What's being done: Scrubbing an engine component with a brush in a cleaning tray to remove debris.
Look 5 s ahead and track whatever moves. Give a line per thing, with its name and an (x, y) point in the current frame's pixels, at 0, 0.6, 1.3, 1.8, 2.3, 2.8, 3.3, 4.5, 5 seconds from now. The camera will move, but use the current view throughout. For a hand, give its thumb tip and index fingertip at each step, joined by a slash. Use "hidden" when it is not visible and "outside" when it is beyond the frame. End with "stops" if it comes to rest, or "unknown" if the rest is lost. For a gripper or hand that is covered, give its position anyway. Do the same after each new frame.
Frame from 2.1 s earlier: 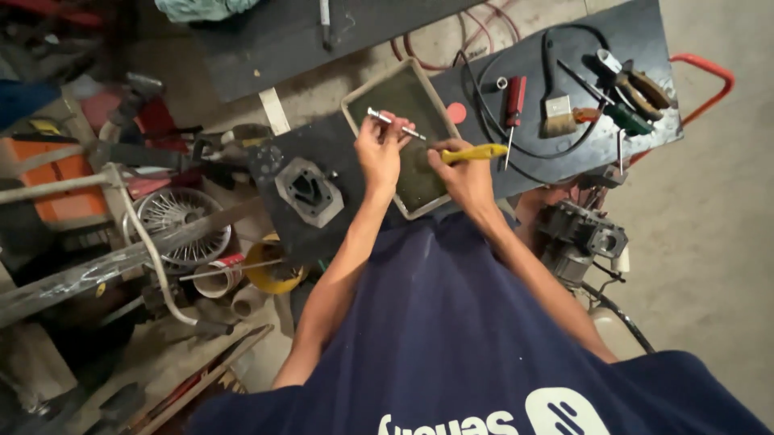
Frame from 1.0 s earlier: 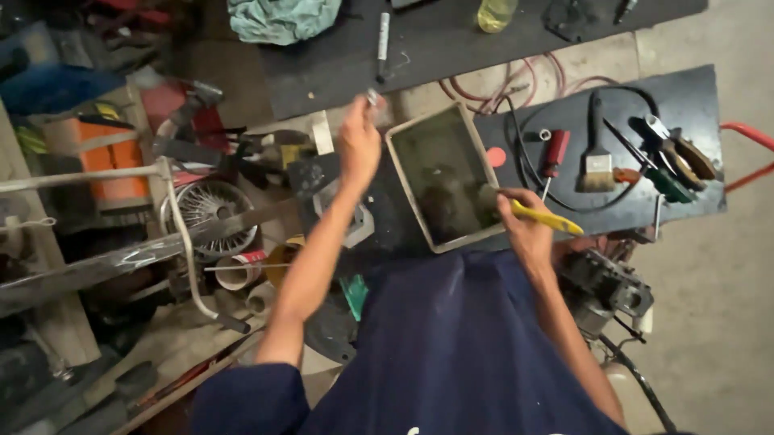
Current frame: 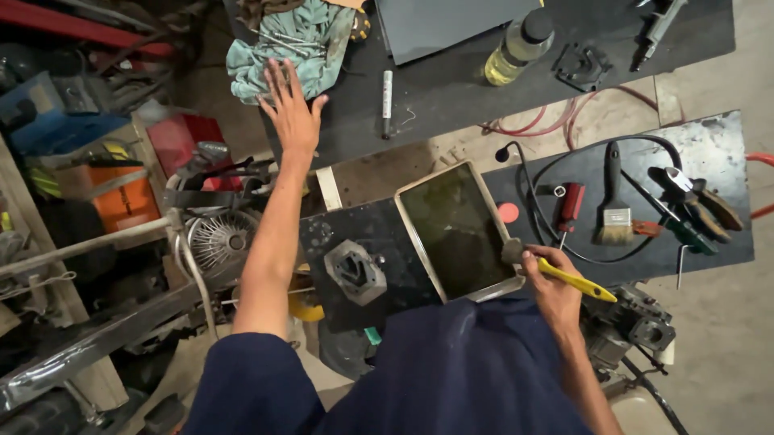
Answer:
yellow-handled brush: (559, 273) (552, 270) (556, 270) (552, 273) (554, 272) (553, 270) (549, 260) (550, 275) (558, 276)
long silver bolt: (294, 57) (309, 79) hidden hidden hidden hidden hidden hidden hidden
pale green rag: (293, 51) (288, 65) (296, 66) (297, 84) (300, 110) (308, 110) (308, 110) (299, 121) (309, 112)
brown rag: (269, 7) (269, 7) (269, 7) (269, 7) (269, 7) (280, 34) (305, 40) (292, 63) (292, 63)
left hand: (322, 92)/(287, 62) (313, 109)/(310, 101) (304, 76)/(300, 40) (320, 99)/(324, 85) (325, 105)/(314, 83) (319, 68)/(293, 46) (320, 59)/(316, 39) (266, 150)/(260, 151) (319, 126)/(332, 89)
right hand: (527, 255)/(527, 253) (519, 252)/(525, 248) (524, 251)/(524, 248) (521, 252)/(521, 249) (522, 254)/(521, 251) (522, 250)/(521, 248) (517, 242)/(517, 240) (516, 256)/(519, 251) (524, 259)/(523, 255)

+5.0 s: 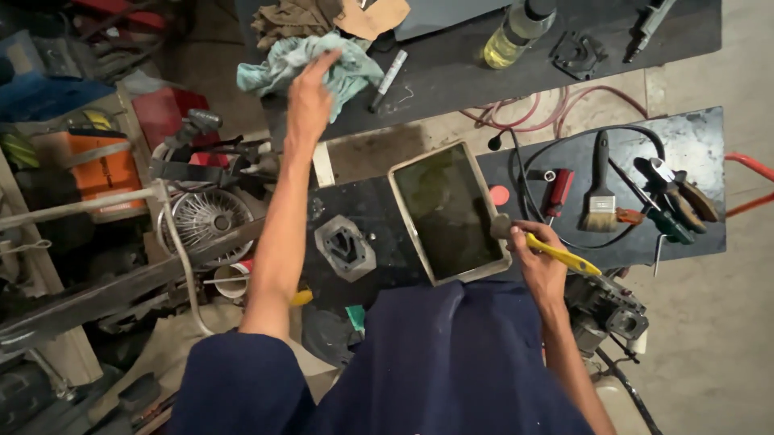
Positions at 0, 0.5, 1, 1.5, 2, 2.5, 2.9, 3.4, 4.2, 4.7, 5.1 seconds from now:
yellow-handled brush: (547, 248) (546, 247) (546, 262) (490, 248) (516, 276) (542, 286) (541, 286) (542, 287) (514, 269) (509, 260) (528, 248)
finned metal cylinder head: (346, 248) (346, 248) (346, 248) (346, 248) (346, 248) (375, 249) (389, 245) (391, 228) (446, 217) (441, 220) (446, 214)
pale green rag: (310, 73) (310, 75) (311, 74) (320, 118) (320, 118) (320, 118) (320, 118) (320, 118) (320, 118) hidden hidden
left hand: (319, 88)/(335, 49) (351, 78)/(335, 44) (359, 97)/(333, 65) (333, 179)/(325, 160) (371, 286)/(343, 224) (380, 289)/(362, 235) (361, 273)/(385, 254) (370, 263)/(392, 237) (464, 255)/(443, 193) (451, 273)/(407, 216) (457, 259)/(409, 209)
right hand: (516, 231)/(514, 228) (516, 226)/(515, 225) (516, 243)/(517, 238) (477, 244)/(479, 239) (491, 263)/(494, 259) (515, 270)/(519, 264) (513, 269)/(516, 263) (513, 274)/(515, 267) (499, 266)/(503, 260) (491, 260)/(501, 255) (499, 237)/(507, 233)

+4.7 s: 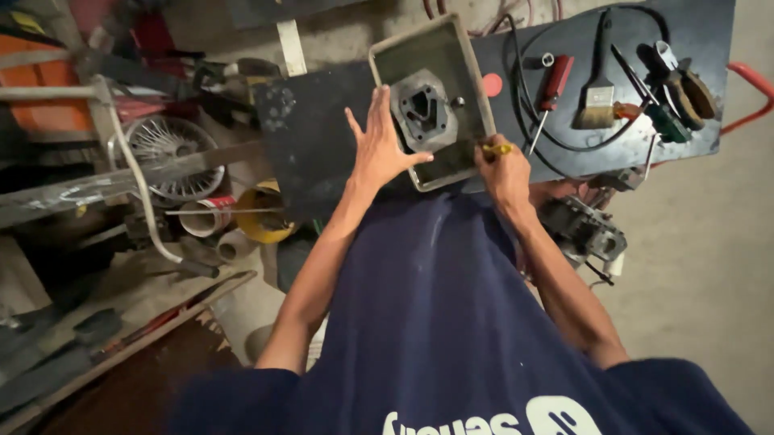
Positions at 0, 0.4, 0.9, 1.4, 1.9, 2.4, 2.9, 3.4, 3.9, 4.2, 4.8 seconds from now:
yellow-handled brush: (496, 149) (520, 113) (454, 51) (439, 54) (467, 98) (455, 78) (463, 87) (442, 67) (445, 80) (460, 119) (427, 117)
finned metal cylinder head: (423, 111) (425, 107) (424, 110) (425, 111) (428, 98) (432, 105) (429, 102) (429, 109) (427, 107) (429, 96) (429, 96)
left hand: (433, 161)/(385, 89) (439, 151)/(388, 83) (445, 146)/(386, 90) (446, 146)/(387, 91) (442, 147)/(411, 68) (441, 147)/(408, 69) (438, 148)/(407, 68) (443, 144)/(409, 68) (443, 138)/(401, 66) (448, 148)/(401, 66) (430, 146)/(403, 73)
right hand: (476, 149)/(487, 144) (489, 101)/(497, 100) (422, 73)/(427, 63) (422, 69)/(424, 52) (452, 106)/(454, 98) (448, 86)/(448, 79) (462, 98)/(449, 83) (445, 82)/(425, 69) (438, 90)/(428, 83) (453, 127)/(445, 117) (430, 135)/(413, 119)

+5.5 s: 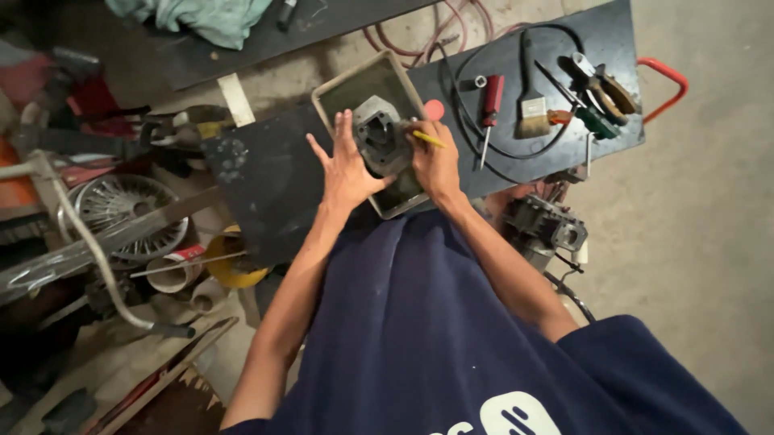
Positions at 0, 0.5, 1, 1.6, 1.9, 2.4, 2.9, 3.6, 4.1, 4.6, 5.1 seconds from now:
yellow-handled brush: (423, 137) (451, 139) (444, 145) (462, 156) (445, 135) (451, 136) (431, 138) (413, 87) (407, 98) (424, 143) (396, 135)
left hand: (393, 180)/(348, 114) (395, 190)/(358, 128) (397, 176)/(366, 118) (393, 177)/(365, 120) (396, 172)/(362, 126) (397, 174)/(362, 127) (397, 176)/(362, 128) (403, 173)/(345, 126) (401, 172)/(345, 124) (403, 170)/(350, 122) (387, 170)/(360, 129)
right hand: (409, 141)/(405, 134) (421, 132)/(425, 125) (417, 147)/(420, 136) (428, 153)/(432, 144) (423, 131)/(419, 121) (423, 139)/(421, 138) (407, 143)/(408, 147) (411, 110)/(394, 93) (383, 111)/(392, 114) (403, 146)/(403, 139) (380, 144)/(379, 132)

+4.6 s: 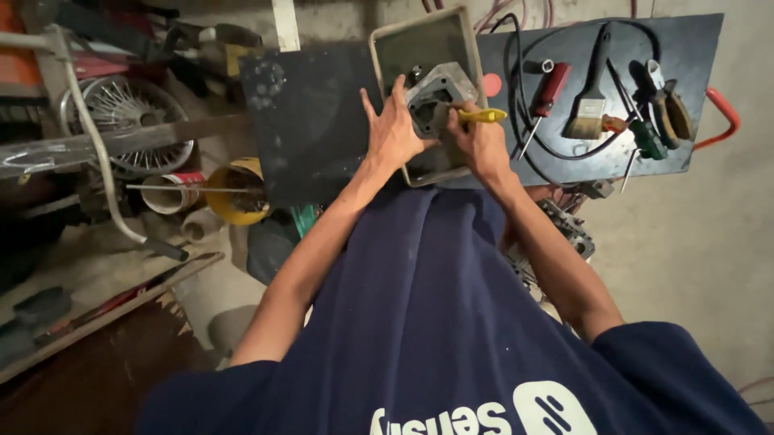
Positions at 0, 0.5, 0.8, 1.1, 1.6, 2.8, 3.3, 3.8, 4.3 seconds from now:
yellow-handled brush: (474, 116) (443, 101) (494, 106) (467, 135) (543, 120) (488, 133) (497, 140) (500, 145) (500, 109)
left hand: (441, 141)/(402, 75) (425, 136)/(411, 84) (441, 140)/(411, 85) (443, 140)/(411, 84) (446, 140)/(420, 81) (425, 128)/(411, 133) (443, 145)/(423, 68) (442, 146)/(423, 73) (452, 142)/(412, 69)
right hand: (451, 113)/(452, 106) (424, 107)/(426, 94) (472, 100)/(476, 98) (457, 119)/(456, 117) (513, 107)/(504, 110) (473, 128)/(482, 121) (471, 137)/(473, 137) (476, 133)/(472, 129) (479, 103)/(479, 94)

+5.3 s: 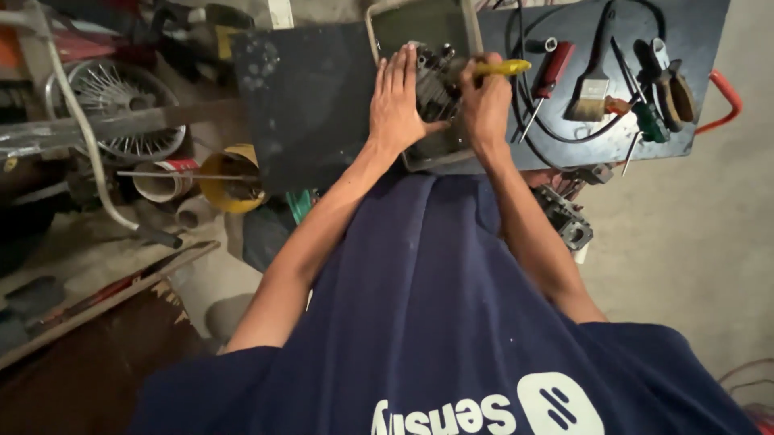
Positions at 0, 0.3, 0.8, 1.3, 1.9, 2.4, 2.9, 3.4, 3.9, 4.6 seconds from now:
yellow-handled brush: (491, 69) (500, 67) (488, 7) (470, 16) (473, 29) (494, 49) (480, 74) (480, 72) (460, 87) (504, 53)
right hand: (466, 71)/(468, 78) (468, 65)/(467, 69) (465, 31)/(457, 31) (468, 39)/(459, 37) (459, 48)/(453, 51) (470, 60)/(464, 53) (465, 69)/(460, 60) (460, 79)/(455, 73) (463, 98)/(448, 94) (482, 60)/(478, 54)

